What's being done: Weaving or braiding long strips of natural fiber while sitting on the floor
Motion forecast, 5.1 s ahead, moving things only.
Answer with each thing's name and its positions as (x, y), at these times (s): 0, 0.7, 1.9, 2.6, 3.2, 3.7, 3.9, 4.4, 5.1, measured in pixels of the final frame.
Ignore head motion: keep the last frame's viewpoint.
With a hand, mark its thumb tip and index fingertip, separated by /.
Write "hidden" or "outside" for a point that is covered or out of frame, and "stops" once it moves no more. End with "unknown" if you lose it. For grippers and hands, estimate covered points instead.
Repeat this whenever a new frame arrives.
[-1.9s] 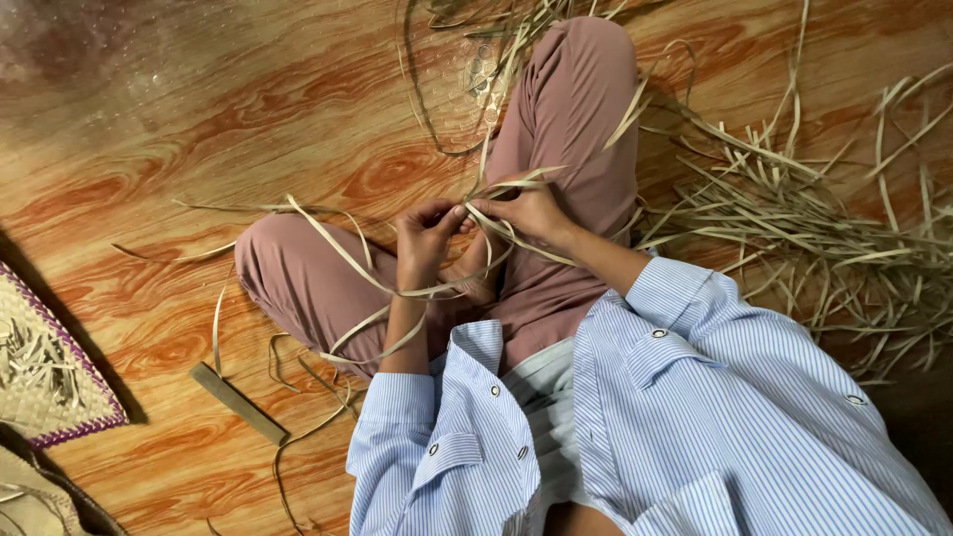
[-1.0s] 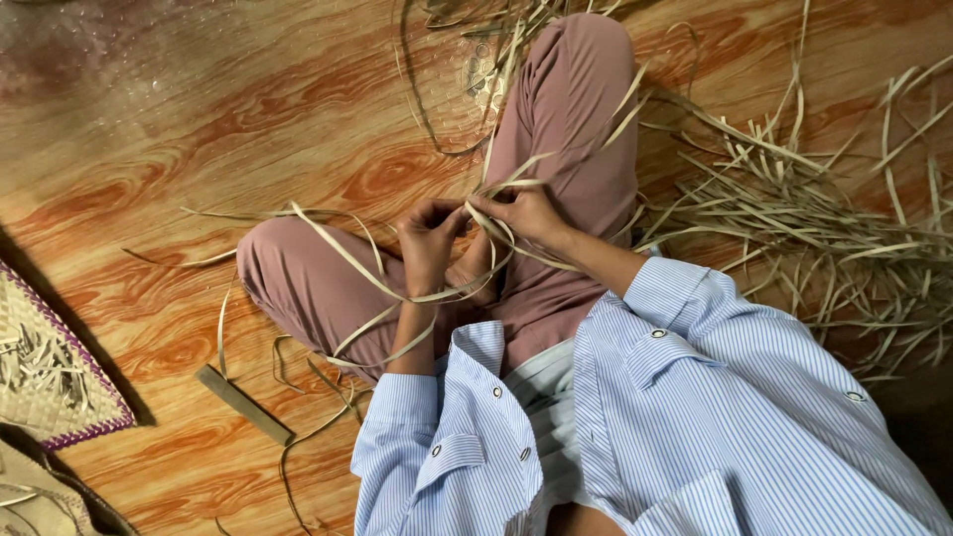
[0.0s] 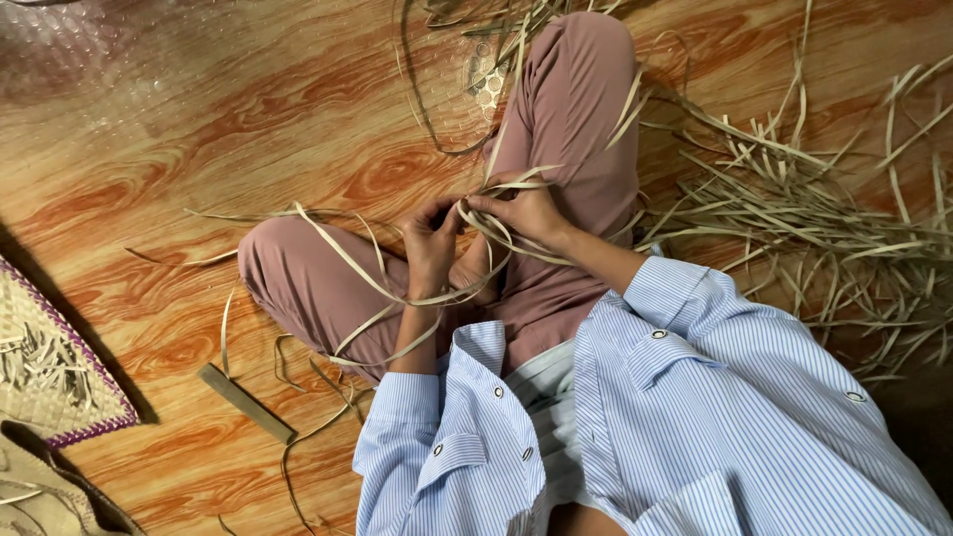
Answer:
bunch of partly woven fiber strips: (468, 205) (467, 211) (465, 210) (458, 205) (450, 238) (455, 230) (446, 191) (457, 195) (483, 188)
left hand: (464, 205)/(463, 197) (463, 204)/(465, 201) (458, 202)/(458, 205) (461, 204)/(459, 203) (464, 215)/(464, 210) (446, 200)/(450, 202) (442, 204)/(439, 211) (455, 206)/(451, 214) (478, 200)/(476, 208)
right hand: (461, 208)/(471, 201) (467, 220)/(477, 205) (464, 198)/(473, 195) (465, 218)/(468, 230) (278, 456)/(276, 418) (359, 308)/(357, 260) (534, 336)/(531, 313) (843, 406)/(835, 353) (480, 180)/(496, 187)

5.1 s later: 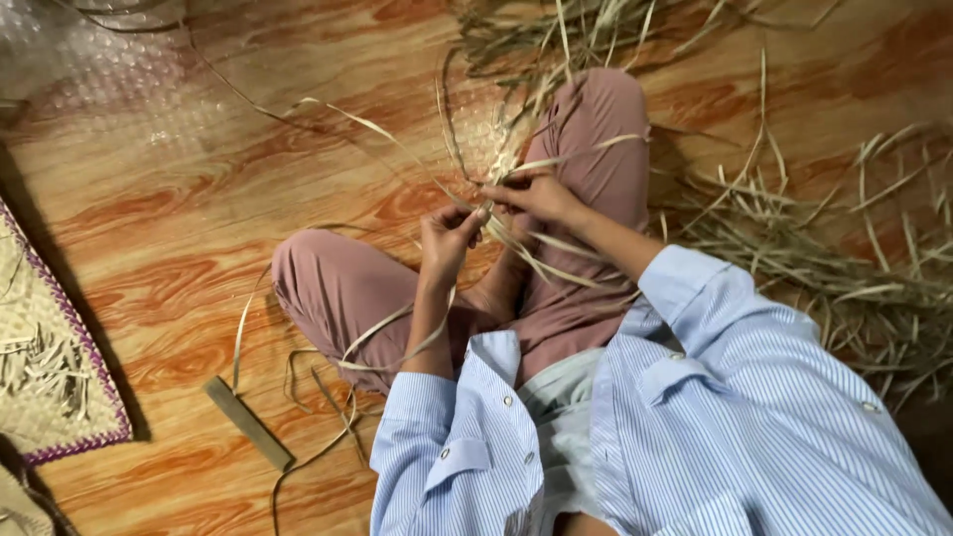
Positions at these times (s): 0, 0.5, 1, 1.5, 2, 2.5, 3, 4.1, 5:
bunch of partly woven fiber strips: (488, 203) (483, 204) (482, 205) (482, 207) (482, 205) (482, 207) (481, 209) (490, 190) (475, 241)
left hand: (483, 213)/(480, 220) (478, 201)/(476, 208) (479, 205)/(474, 213) (477, 207)/(475, 212) (476, 212)/(474, 212) (477, 205)/(475, 213) (477, 202)/(473, 213) (305, 305)/(309, 262) (469, 118)/(473, 101)
right hand: (487, 194)/(500, 203) (484, 215)/(488, 212) (482, 204)/(489, 201) (475, 222)/(479, 213) (482, 212)/(489, 211) (478, 220)/(484, 213) (483, 217)/(482, 212) (485, 197)/(495, 199) (473, 249)/(479, 248)

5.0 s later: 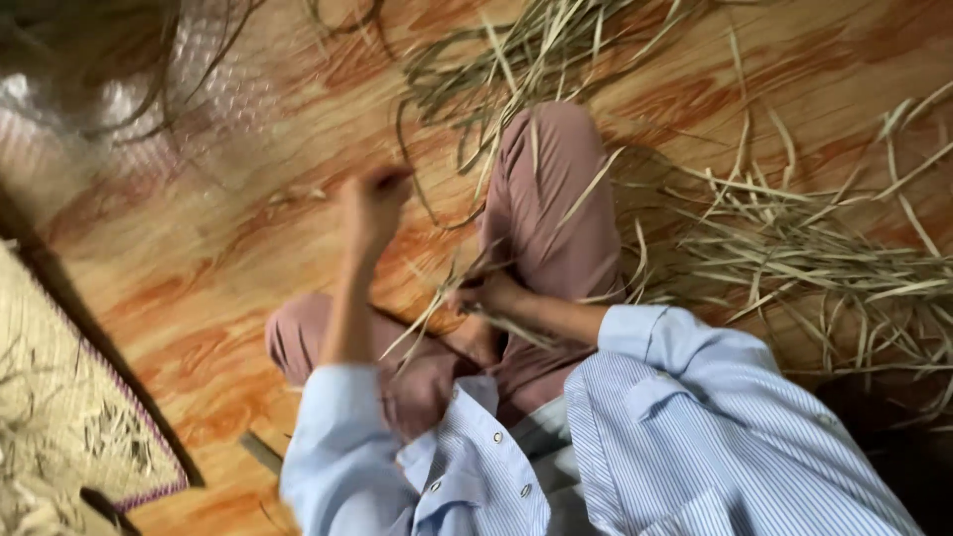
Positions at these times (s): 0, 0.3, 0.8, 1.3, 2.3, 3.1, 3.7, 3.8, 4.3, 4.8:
bunch of partly woven fiber strips: (448, 289) (474, 299) (479, 284) (448, 293) (413, 274) (413, 265) (419, 275) (419, 274) (418, 273) (429, 276)
single long fiber strip: hidden (498, 88) (505, 100) (431, 44) (342, 297) (354, 300) (395, 317) (392, 321) (345, 303) (419, 254)
left hand: (409, 187)/(409, 172) (503, 120)/(498, 132) (514, 118)/(507, 114) (500, 52)/(492, 34) (405, 273)/(393, 271) (406, 269)/(402, 262) (414, 285)/(411, 283) (413, 283)/(408, 282) (408, 279)/(404, 280) (411, 292)/(418, 289)
right hand: (446, 297)/(453, 294) (456, 313)/(461, 315) (448, 295)/(454, 298) (444, 302)/(437, 294) (417, 280)/(426, 280) (422, 268)/(429, 271) (425, 280)/(430, 279) (425, 279)/(430, 280) (419, 279)/(427, 276) (439, 278)/(443, 275)

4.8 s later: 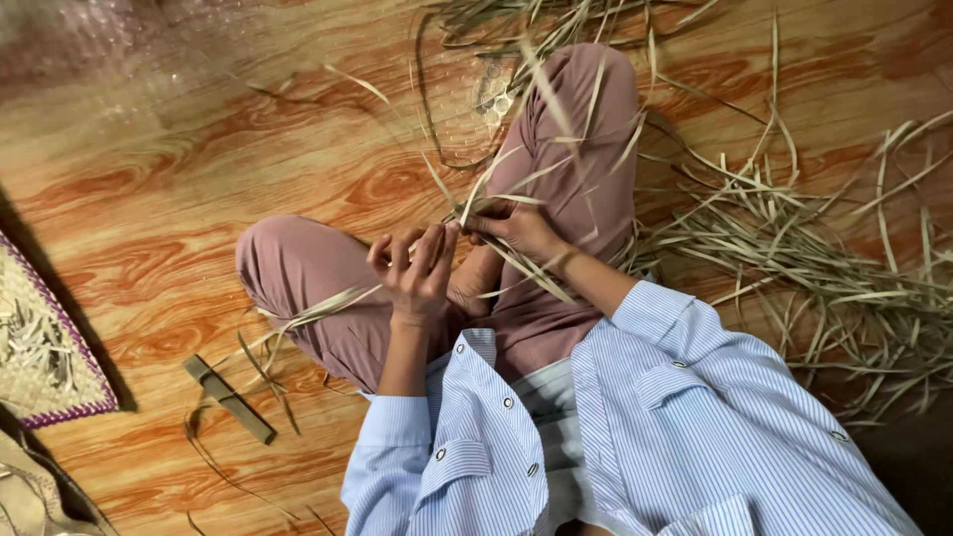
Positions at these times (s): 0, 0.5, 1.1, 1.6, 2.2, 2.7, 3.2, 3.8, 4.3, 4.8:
bunch of partly woven fiber strips: (462, 216) (459, 226) (454, 232) (462, 213) (463, 213) (464, 215) (460, 226) (456, 236) (458, 242) (460, 243)
single long fiber strip: (476, 191) (461, 199) (457, 204) hidden hidden hidden hidden hidden hidden hidden
left hand: (449, 232)/(457, 230) (451, 249)/(453, 252) (450, 247)/(452, 253) (393, 378)/(401, 331) (462, 245)/(462, 233) (453, 235)/(452, 232) (450, 228)/(448, 225) (459, 240)/(457, 237) stops
right hand: (466, 220)/(469, 217) (464, 231)/(465, 224) (455, 235)/(461, 234) (464, 215)/(466, 217) (464, 221)/(466, 226) (465, 222)/(467, 227) (460, 234)/(466, 239) (458, 242)/(466, 246) stops

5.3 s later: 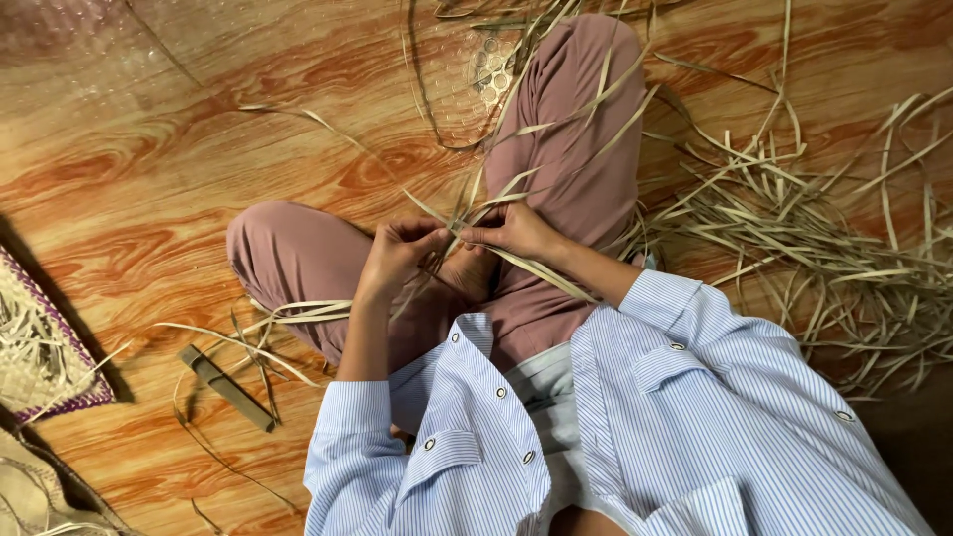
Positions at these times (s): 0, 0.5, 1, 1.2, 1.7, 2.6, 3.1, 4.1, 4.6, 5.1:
bunch of partly woven fiber strips: (454, 229) (457, 234) (458, 234) (458, 231) (460, 233) (464, 236) (464, 235) (466, 235) stops
left hand: (449, 236)/(446, 228) (460, 241)/(453, 235) (456, 240)/(453, 233) (457, 239)/(455, 237) (453, 240)/(451, 241) (456, 244)/(455, 242) (457, 242)/(456, 238) (462, 244)/(456, 236) (465, 253)/(466, 239) (463, 247)/(464, 240)
right hand: (456, 236)/(463, 238) (461, 242)/(470, 243) (460, 246)/(469, 247) (472, 231)/(480, 243) (477, 238)/(479, 239) (477, 251)/(482, 242) (476, 250)/(475, 231) (475, 241)/(480, 228) (482, 231)/(491, 225) (476, 244)/(482, 235)

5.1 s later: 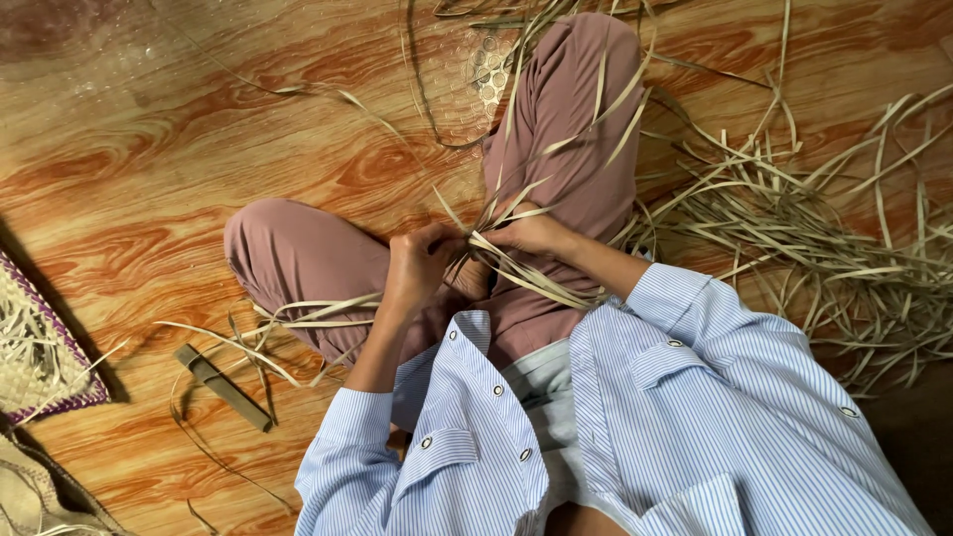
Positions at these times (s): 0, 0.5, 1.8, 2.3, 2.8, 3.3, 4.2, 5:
bunch of partly woven fiber strips: (474, 237) (476, 235) (480, 239) (465, 253) (456, 248) (455, 243) (454, 250) (456, 254)
left hand: (464, 246)/(466, 239) (476, 255)/(471, 240) (476, 245)/(472, 237) (138, 194)/(155, 183) (430, 258)/(425, 253) (402, 243)/(396, 226) (451, 258)/(443, 255) (461, 260)/(449, 257)
right hand: (477, 243)/(482, 234) (483, 238)/(486, 230) (485, 243)/(483, 234) (476, 257)/(481, 256) (464, 251)/(476, 244) (457, 255)/(470, 243) (452, 262)/(462, 254) (452, 267)/(457, 248)

